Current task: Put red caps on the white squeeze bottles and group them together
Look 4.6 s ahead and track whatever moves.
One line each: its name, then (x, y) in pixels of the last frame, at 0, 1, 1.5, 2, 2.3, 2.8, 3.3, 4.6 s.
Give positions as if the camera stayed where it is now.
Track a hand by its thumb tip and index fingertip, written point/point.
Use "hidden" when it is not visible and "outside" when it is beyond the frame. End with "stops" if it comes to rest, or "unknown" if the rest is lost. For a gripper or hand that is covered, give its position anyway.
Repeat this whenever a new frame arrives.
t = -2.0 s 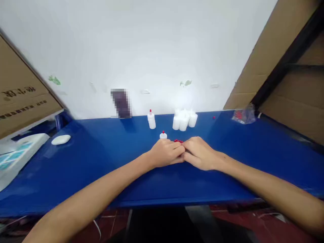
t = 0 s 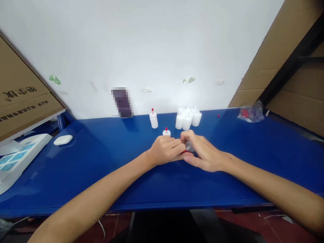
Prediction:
white nozzle-top squeeze bottle: (189, 146) hidden hidden (196, 130) (199, 133) (207, 141) (205, 144) (200, 147)
left hand: (192, 156)/(179, 153) (193, 156)/(183, 153) (179, 140)/(169, 146) (169, 120)/(159, 133) (173, 122)/(161, 134) (178, 123)/(170, 135) (188, 141)/(186, 137) (194, 142)/(188, 148)
right hand: (181, 157)/(181, 144) (188, 153)/(174, 137) (184, 139)/(181, 129) (194, 135)/(189, 129) (189, 128)/(185, 123) (197, 141)/(200, 142) (201, 138)/(202, 143) (190, 145)/(193, 150)

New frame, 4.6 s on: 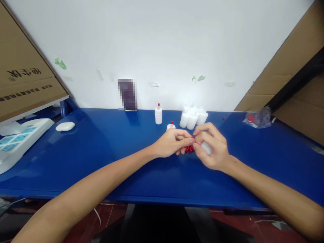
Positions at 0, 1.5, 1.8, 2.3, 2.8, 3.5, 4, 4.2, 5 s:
white nozzle-top squeeze bottle: (206, 147) (200, 136) (199, 135) (197, 139) (195, 142) (194, 139) (173, 117) (172, 120) (176, 118)
left hand: (200, 141)/(192, 146) (174, 119)/(170, 117) (181, 124)/(176, 123) (191, 143)/(191, 140) (190, 143)/(190, 143) (190, 137)/(193, 137) (172, 115)/(172, 113) (173, 117)/(174, 113) (177, 112)/(178, 112)
right hand: (196, 144)/(199, 149) (194, 134)/(191, 139) (188, 134)/(187, 132) (194, 135)/(197, 145) (185, 144)/(191, 147) (189, 138)/(187, 140) (201, 125)/(199, 125) (199, 127)/(198, 127) (199, 126)/(198, 121)

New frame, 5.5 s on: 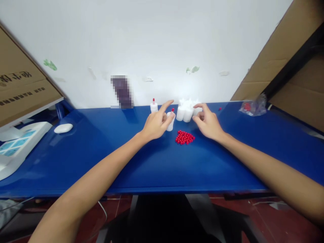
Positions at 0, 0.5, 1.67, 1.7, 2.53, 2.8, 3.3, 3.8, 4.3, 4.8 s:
white squeeze bottle with red cap: (171, 121) (165, 116) (161, 111) stops
white nozzle-top squeeze bottle: (187, 115) (186, 117) (191, 124) stops
left hand: (173, 115)/(173, 103) (167, 122)/(161, 118) (166, 125)/(166, 121) (165, 125)/(166, 120) (174, 132)/(180, 129) (177, 134)/(185, 133) (174, 135)/(183, 133) (176, 134)/(180, 134) (175, 138)/(178, 139) (173, 139)/(177, 139)
right hand: (195, 118)/(193, 110) (190, 118)/(188, 112) (193, 118)/(194, 120) (193, 118)/(194, 120) (193, 118)/(190, 116) (191, 120)/(188, 114) (192, 120)/(187, 115) stops

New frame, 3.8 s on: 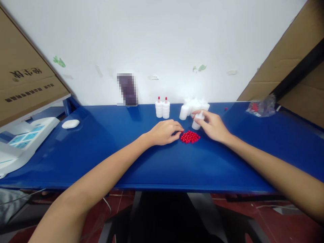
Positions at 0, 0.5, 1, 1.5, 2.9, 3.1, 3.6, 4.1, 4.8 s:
left hand: (180, 133)/(184, 133) (179, 136)/(182, 138) (177, 137)/(181, 138) (176, 123)/(168, 131) (178, 137)/(173, 135) (179, 137)/(173, 135) (180, 136)/(176, 134) (179, 136)/(174, 135) (178, 135)/(170, 137)

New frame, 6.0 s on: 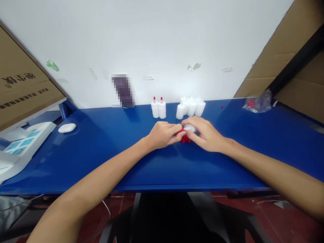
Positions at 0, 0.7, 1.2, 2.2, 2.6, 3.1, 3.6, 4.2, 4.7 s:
white nozzle-top squeeze bottle: (190, 128) (195, 137) (199, 124) (199, 122) (193, 137) (195, 138) (197, 133) (198, 128) hidden
left hand: (184, 132)/(176, 136) (188, 141)/(180, 141) (193, 144)/(185, 142) (175, 123)/(168, 128) (192, 141)/(181, 139) (193, 142)/(181, 139) (198, 151)/(187, 142) (185, 131)/(177, 134) (172, 118)/(167, 125)
right hand: (185, 131)/(181, 130) (184, 140)/(195, 142) (198, 114)/(191, 124) (189, 119)/(186, 117) (185, 139)/(191, 143) (185, 139)/(194, 144) (196, 120)/(196, 126) (193, 117)/(186, 118) (194, 120)/(191, 128)

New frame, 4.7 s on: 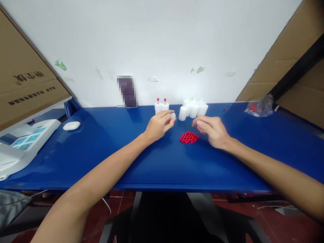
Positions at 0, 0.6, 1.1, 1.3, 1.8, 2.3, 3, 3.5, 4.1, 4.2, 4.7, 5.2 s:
white nozzle-top squeeze bottle: hidden hidden (200, 128) (194, 136) (199, 133) (203, 130) (199, 133) (201, 130) (204, 127) (205, 127) (206, 127) (203, 125)
left hand: (174, 119)/(169, 125) (176, 121)/(169, 128) (188, 132)/(178, 133) (196, 142)/(183, 140) (196, 144)/(184, 140) (198, 144)/(185, 142) (196, 143)/(187, 141) (177, 121)/(170, 126) (176, 121)/(169, 126) (176, 122)/(169, 127) (182, 123)/(171, 127) (188, 128)/(181, 128)
right hand: (196, 121)/(194, 129) (195, 119)/(204, 131) (192, 131)/(191, 125) (186, 145)/(183, 128) (185, 142)/(178, 121) (198, 122)/(196, 117) (197, 122)/(191, 118) (196, 119)/(202, 129) (198, 118)/(202, 114) (199, 118)/(202, 114) (203, 120)/(203, 113) (199, 121)/(200, 116)

